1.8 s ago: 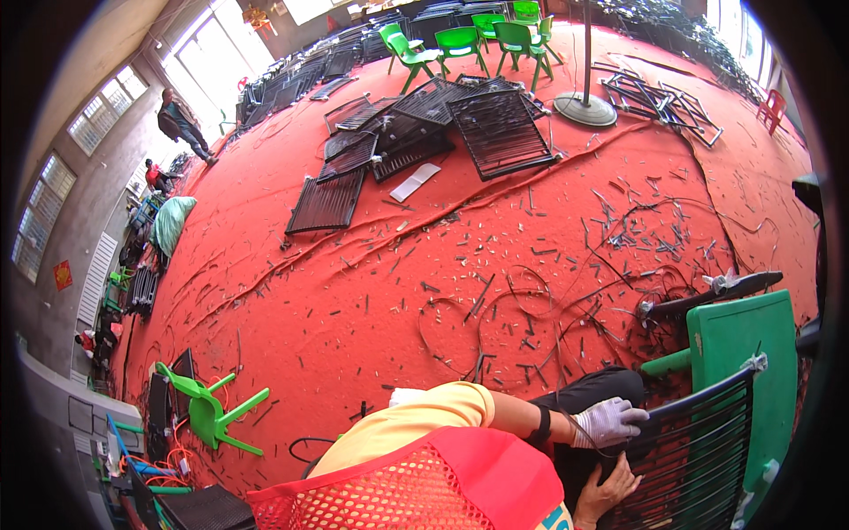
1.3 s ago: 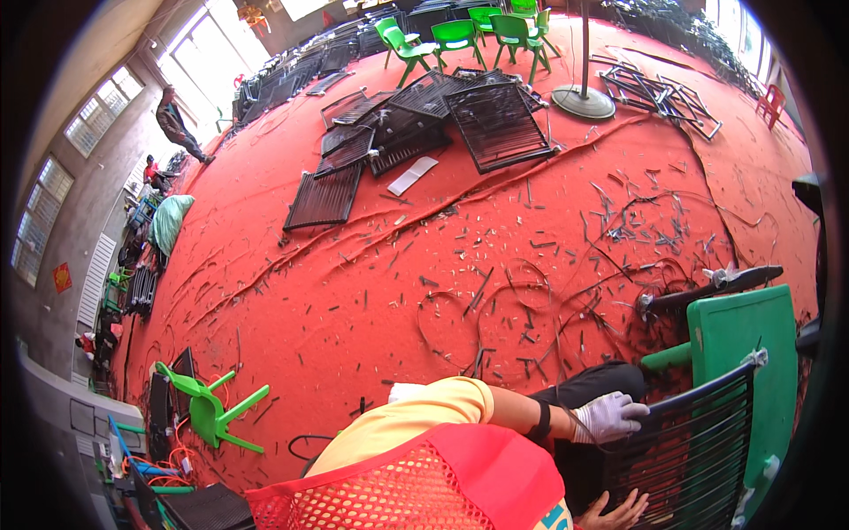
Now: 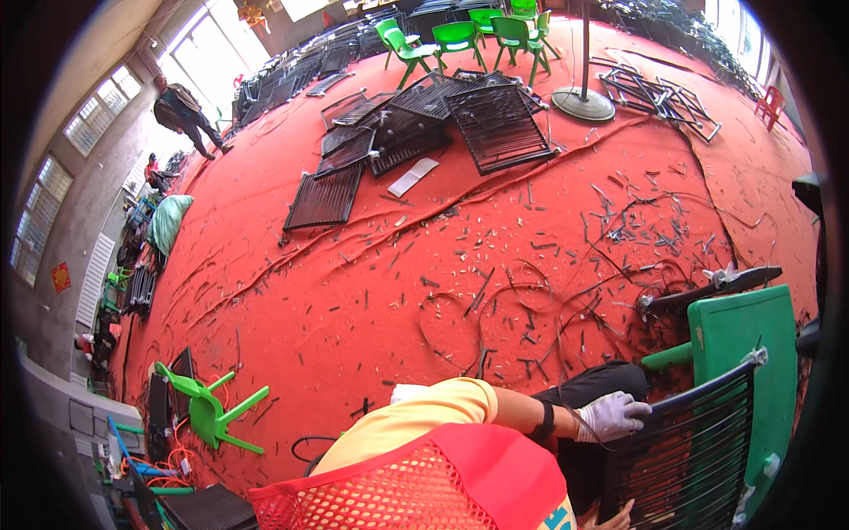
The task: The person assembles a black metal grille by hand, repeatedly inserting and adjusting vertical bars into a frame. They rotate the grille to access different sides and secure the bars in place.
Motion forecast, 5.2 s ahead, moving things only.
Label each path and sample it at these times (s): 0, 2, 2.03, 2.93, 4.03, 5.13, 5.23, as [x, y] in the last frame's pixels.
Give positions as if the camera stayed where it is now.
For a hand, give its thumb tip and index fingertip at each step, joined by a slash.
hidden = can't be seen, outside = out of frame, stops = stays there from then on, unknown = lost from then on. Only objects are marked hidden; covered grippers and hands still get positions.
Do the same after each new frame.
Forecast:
black metal grille: [681, 458] [657, 475] [657, 476] [646, 480] [663, 472] stops
thin dark plastic rattan strip: hidden [558, 427] [556, 427] [541, 443] [558, 403] stops
left hand: [627, 432]/[636, 426] [592, 425]/[605, 415] [592, 425]/[605, 416] [564, 410]/[575, 405] [573, 397]/[577, 396] [569, 398]/[567, 398] [574, 405]/[573, 405]
right hand: [600, 498]/[633, 498] [582, 438]/[582, 436] [584, 436]/[585, 434] [586, 443]/[577, 450] [591, 407]/[578, 412] [554, 460]/[564, 446] [554, 461]/[565, 446]

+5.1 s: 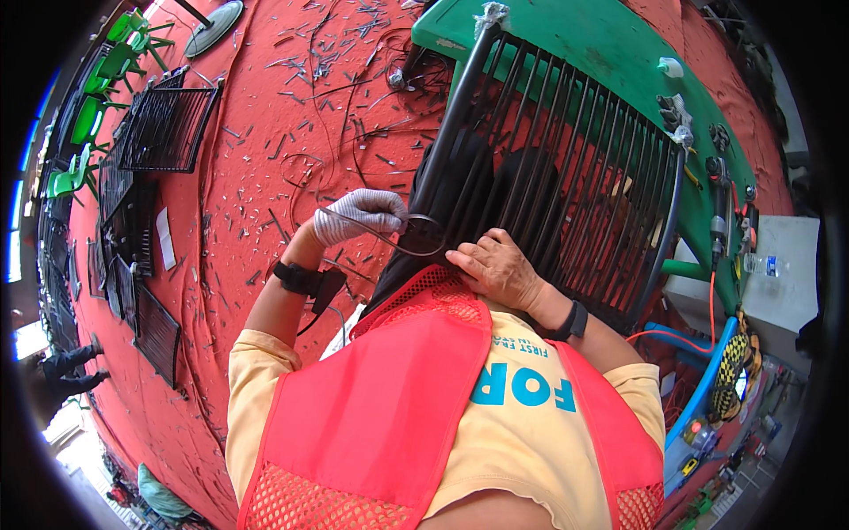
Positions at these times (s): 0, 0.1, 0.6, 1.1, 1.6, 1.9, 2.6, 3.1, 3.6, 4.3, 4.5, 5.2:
black metal grille: [560, 172] [561, 171] [569, 170] [581, 171] [580, 167] [579, 165] [577, 160] [580, 160] stops
thin dark plastic rattan strip: [398, 246] [403, 242] [433, 242] [451, 223] [446, 214] [448, 211] [460, 218] [453, 197] [457, 199] [466, 200] [463, 213] [487, 220]
left hand: [399, 226]/[399, 227] [410, 225]/[411, 225] [439, 231]/[438, 228] [457, 213]/[457, 212] [448, 199]/[445, 198] [445, 197]/[443, 194] [446, 194]/[442, 191] [445, 188]/[440, 188] [454, 198]/[453, 195] [443, 208]/[453, 191] [432, 212]/[448, 190] [471, 223]/[478, 212]
right hand: [465, 270]/[453, 255] [466, 270]/[453, 254] [479, 278]/[496, 244] [498, 262]/[515, 237] [487, 225]/[481, 215] [484, 198]/[478, 196] [486, 180]/[495, 182] [477, 192]/[462, 190] [475, 195]/[460, 184] [472, 214]/[476, 208] [477, 230]/[485, 224] [491, 229]/[499, 224]

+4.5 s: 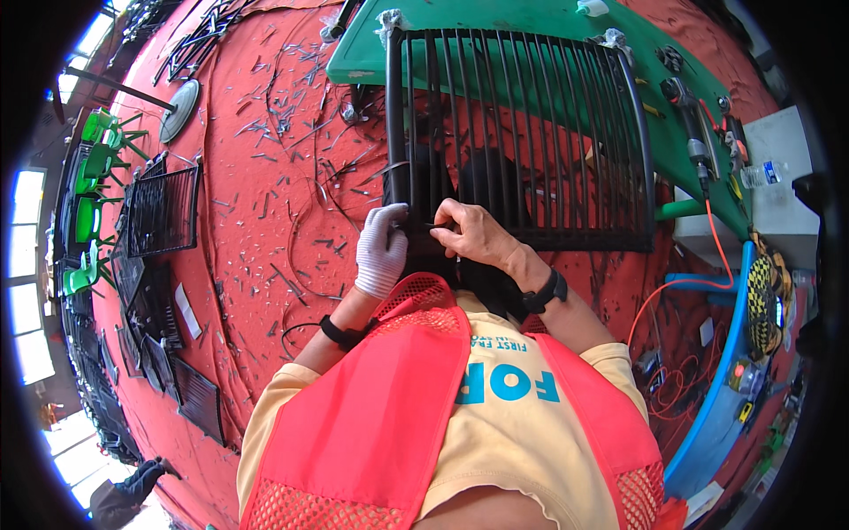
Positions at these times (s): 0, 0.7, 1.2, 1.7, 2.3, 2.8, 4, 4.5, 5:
black metal grille: [521, 135] [523, 135] [521, 137] [521, 137] [523, 131] [530, 133] [554, 116] [549, 96] [516, 45]
thin dark plastic rattan strip: [419, 223] [444, 222] [437, 207] [442, 202] [418, 194] [443, 209] hidden hidden hidden
left hand: [393, 230]/[400, 206] [429, 230]/[434, 218] [426, 215]/[426, 208] [437, 215]/[437, 212] [417, 212]/[418, 207] [431, 244]/[436, 214] [436, 178]/[454, 146] [425, 146]/[440, 106] [391, 92]/[407, 51]
right hand: [435, 235]/[443, 227] [450, 230]/[455, 223] [456, 211]/[447, 208] [455, 209]/[442, 208] [428, 210]/[432, 206] [442, 242]/[458, 228] [756, 255]/[754, 251] [757, 323]/[754, 320] [760, 307]/[751, 307]

